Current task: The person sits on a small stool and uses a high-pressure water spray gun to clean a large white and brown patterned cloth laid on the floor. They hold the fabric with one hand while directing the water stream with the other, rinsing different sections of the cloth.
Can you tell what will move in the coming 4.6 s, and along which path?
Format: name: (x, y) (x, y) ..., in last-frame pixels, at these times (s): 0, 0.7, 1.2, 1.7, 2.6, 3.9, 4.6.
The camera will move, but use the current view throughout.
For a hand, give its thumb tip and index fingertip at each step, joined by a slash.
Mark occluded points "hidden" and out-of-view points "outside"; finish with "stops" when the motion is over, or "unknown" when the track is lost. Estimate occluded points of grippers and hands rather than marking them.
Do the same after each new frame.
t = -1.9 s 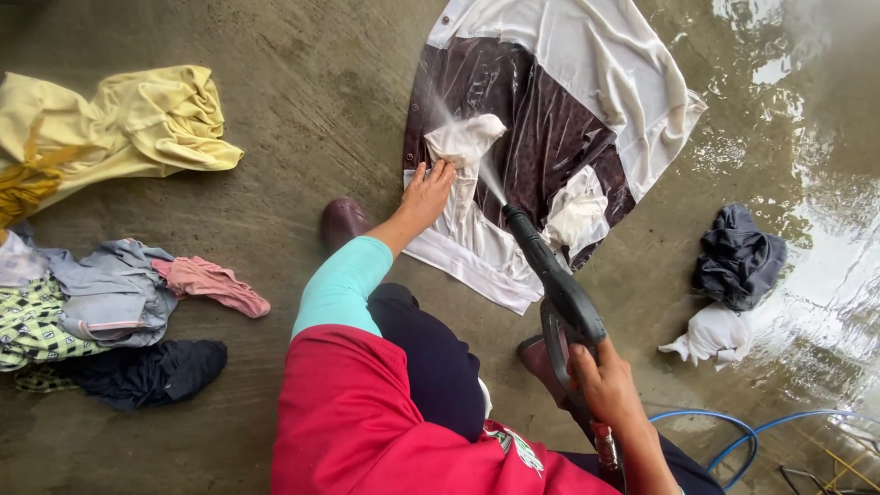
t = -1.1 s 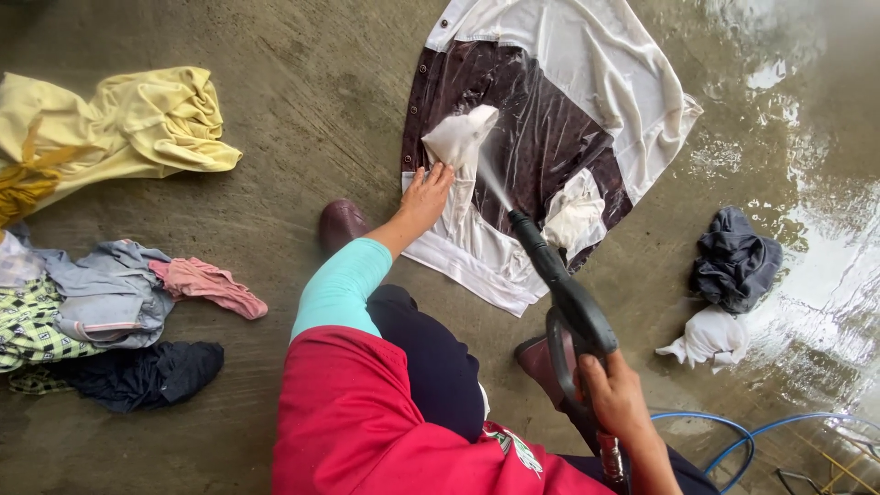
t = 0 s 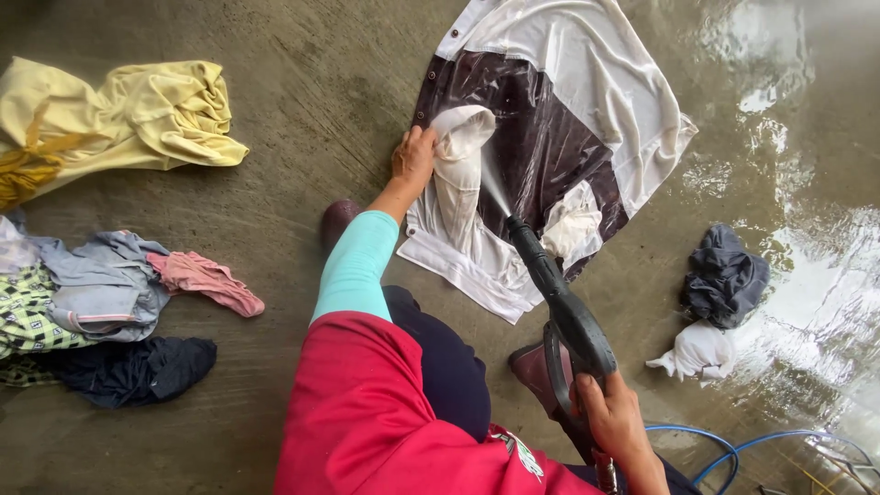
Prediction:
black pressure spray gun: (572, 323) (592, 314) (588, 278) (579, 282) (594, 303) (550, 298) (514, 293)
white and brown patterned shirt: (539, 140) (537, 138) (535, 135) (536, 134) (535, 131) (526, 131) (522, 130)
left hand: (433, 146)/(431, 144) (421, 142)/(426, 139) (410, 125)/(419, 134) (407, 120)/(415, 126) (447, 168)/(453, 159) (396, 145)/(391, 150) (382, 159)/(384, 154)
right hand: (587, 378)/(581, 391) (606, 380)/(591, 399) (596, 328)/(593, 332) (595, 330)/(591, 344) (608, 360)/(594, 380) (565, 354)/(558, 364) (528, 343)/(529, 352)

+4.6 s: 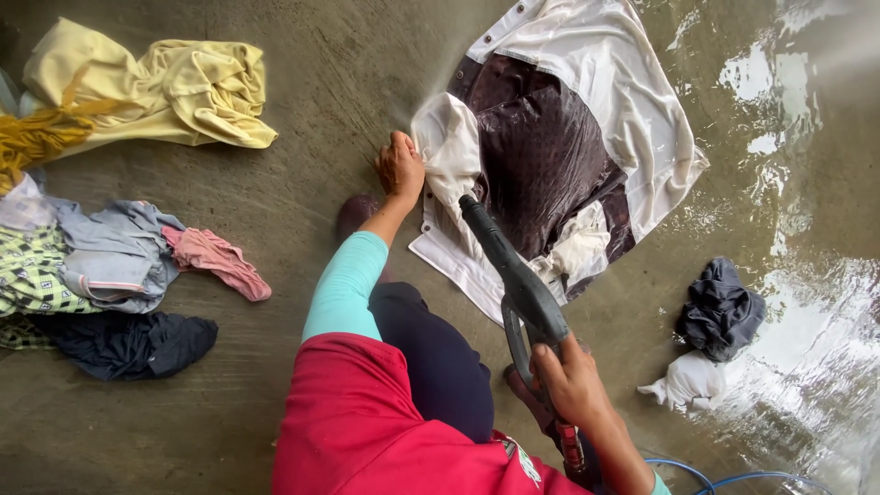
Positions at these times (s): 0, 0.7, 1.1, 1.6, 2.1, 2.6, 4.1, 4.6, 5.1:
black pressure spray gun: (529, 297) (557, 299) (606, 305) (586, 285) (560, 300) (587, 282) (648, 263) (653, 285) (559, 282)
white and brown patterned shirt: (547, 143) (550, 143) (561, 148) (563, 151) (555, 151) (563, 159) (561, 174) (535, 146) (527, 144)
left hand: (406, 156)/(409, 151) (432, 169)/(435, 142) (482, 202)/(480, 207) (477, 247)/(499, 223) (475, 243)/(474, 243) (440, 173)/(456, 158) (491, 39)/(495, 26) outside (447, 278)/(470, 243)
right hand: (541, 347)/(539, 357) (572, 353)/(566, 358) (611, 359)/(602, 364) (592, 335)/(591, 330) (573, 349)/(575, 337) (601, 336)/(594, 339) (652, 324)/(635, 339) (660, 347)/(636, 360) (574, 340)/(588, 294)

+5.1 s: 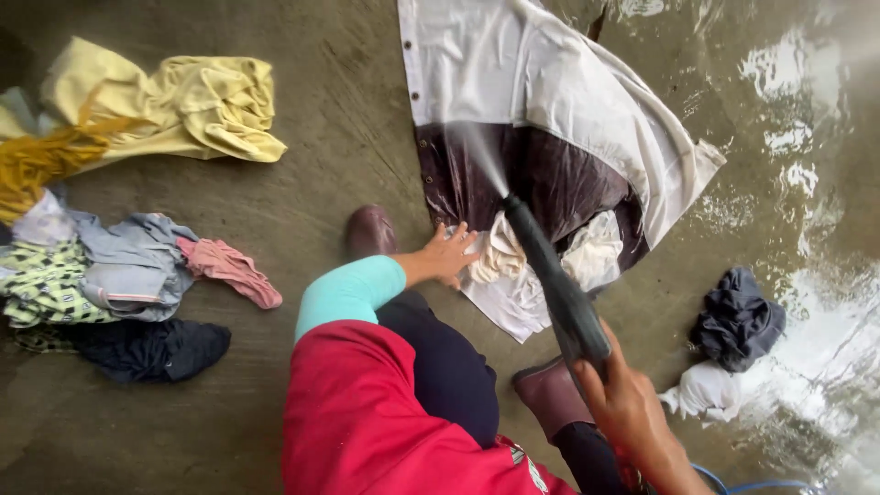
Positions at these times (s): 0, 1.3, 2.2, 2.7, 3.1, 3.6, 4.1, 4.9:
black pressure spray gun: (568, 305) (506, 284) (548, 257) (617, 263) (681, 282) (569, 318) (641, 287) (570, 414)
white and brown patterned shirt: (539, 154) (530, 152) (534, 154) (530, 153) (523, 169) (520, 169) (511, 169) (566, 187)
left hand: (456, 289)/(480, 253) (443, 296)/(465, 269) (464, 262)/(459, 265) (457, 259)/(451, 260) (441, 269)/(435, 267) (436, 271)/(428, 273) (436, 271)/(428, 270) (503, 253)/(503, 250)
right hand: (581, 367)/(597, 319) (519, 326)/(539, 294) (553, 298)/(567, 297) (608, 327)/(613, 328) (663, 333)/(666, 340) (583, 363)/(589, 359) (634, 335)/(639, 338) (576, 456)/(586, 428)

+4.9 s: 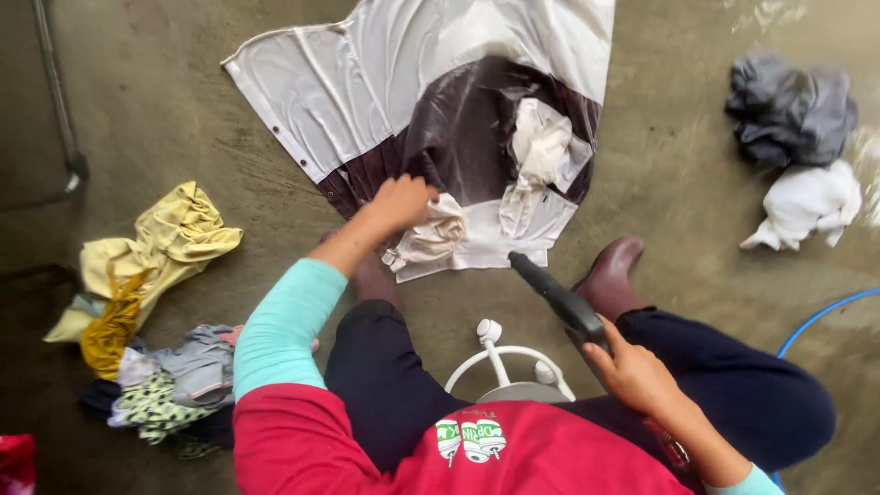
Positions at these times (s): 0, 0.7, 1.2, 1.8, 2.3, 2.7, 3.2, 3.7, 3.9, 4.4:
black pressure spray gun: (572, 311) (626, 353) (634, 368) (637, 331) (616, 282) (580, 255) (603, 230) (631, 181) (631, 181) (669, 195)
left hand: (430, 207)/(437, 203) (494, 283)/(499, 277) (494, 271)/(496, 261) (519, 288)/(499, 263) (504, 250)/(502, 248) (473, 212)/(473, 213) (487, 233)/(488, 233) (495, 208)/(496, 204) (510, 185)/(508, 184) (534, 192)/(530, 175)
right hand: (590, 346)/(599, 316) (643, 402)/(650, 368) (651, 421)/(660, 385) (656, 380)/(661, 361) (631, 335)/(648, 298) (601, 303)/(611, 263) (617, 286)/(633, 248) (632, 227)/(643, 241) (636, 223)/(649, 235) (675, 233)/(685, 243)

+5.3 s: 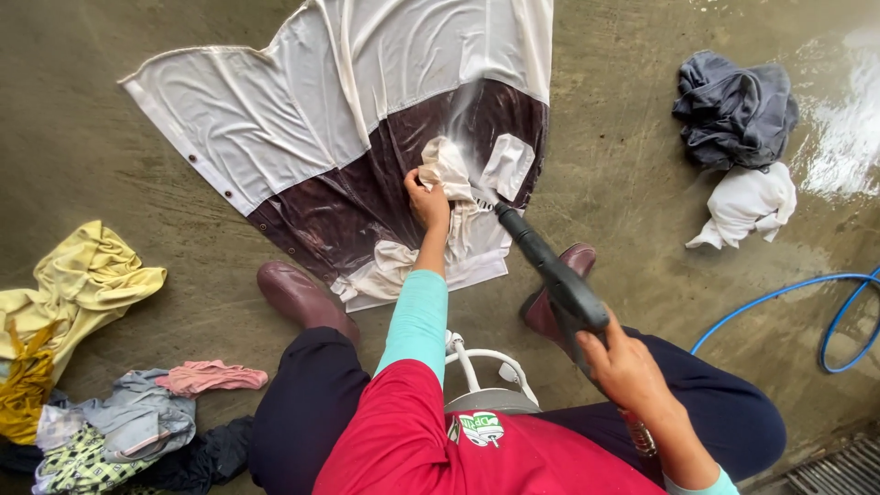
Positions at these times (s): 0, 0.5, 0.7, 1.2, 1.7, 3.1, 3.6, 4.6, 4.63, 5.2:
black pressure spray gun: (567, 292) (555, 295) (536, 303) (545, 298) (557, 291) (595, 309) (572, 317) (574, 330) (575, 330) (592, 323)
left hand: (437, 185)/(418, 170) (428, 189)/(417, 193) (422, 201)/(417, 201) (414, 204)/(413, 182) (423, 198)/(424, 197) (484, 210)/(488, 191) (470, 226)/(478, 200) (449, 206)/(451, 188) (448, 205)/(450, 187) (451, 194)/(453, 181)
right hand: (584, 336)/(593, 307) (572, 343)/(584, 305) (555, 348)/(563, 307) (561, 346)/(575, 310) (570, 351)/(585, 315) (607, 365)/(618, 353) (586, 360)/(600, 327) (588, 378)/(601, 342) (590, 378)/(603, 343) (607, 377)/(614, 380)

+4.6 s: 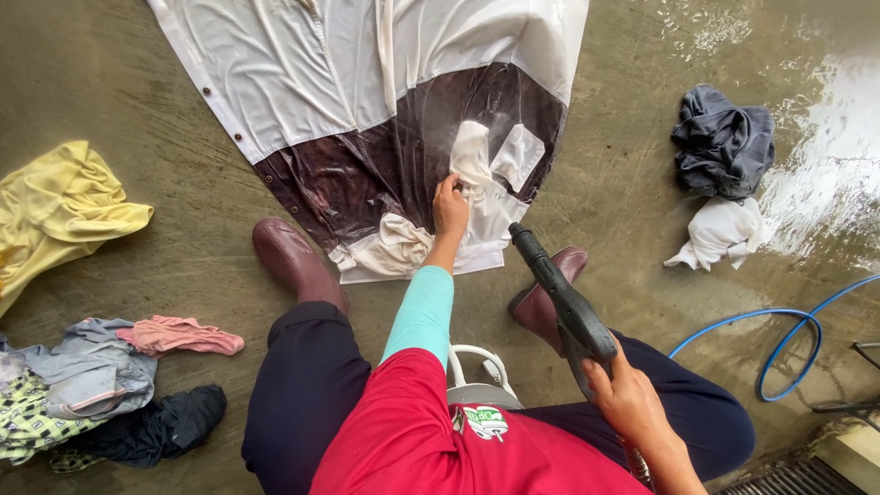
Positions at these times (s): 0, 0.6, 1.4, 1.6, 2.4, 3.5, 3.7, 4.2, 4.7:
black pressure spray gun: (576, 318) (592, 313) (568, 313) (589, 307) (595, 314) (566, 323) (554, 320) (559, 323) (564, 309)
left hand: (454, 191)/(458, 173) (460, 179)/(464, 166) (427, 175)/(429, 165) (437, 175)/(437, 166) (469, 176)/(475, 168) (457, 220)/(450, 192) (456, 221)/(447, 195) stops
right hand: (589, 364)/(600, 333) (604, 364)/(608, 370) (584, 363)/(595, 335) (598, 362)/(601, 370) (607, 372)/(610, 377) (584, 371)/(592, 331) (574, 369)/(584, 327) (575, 369)/(585, 330) (578, 363)/(589, 330)

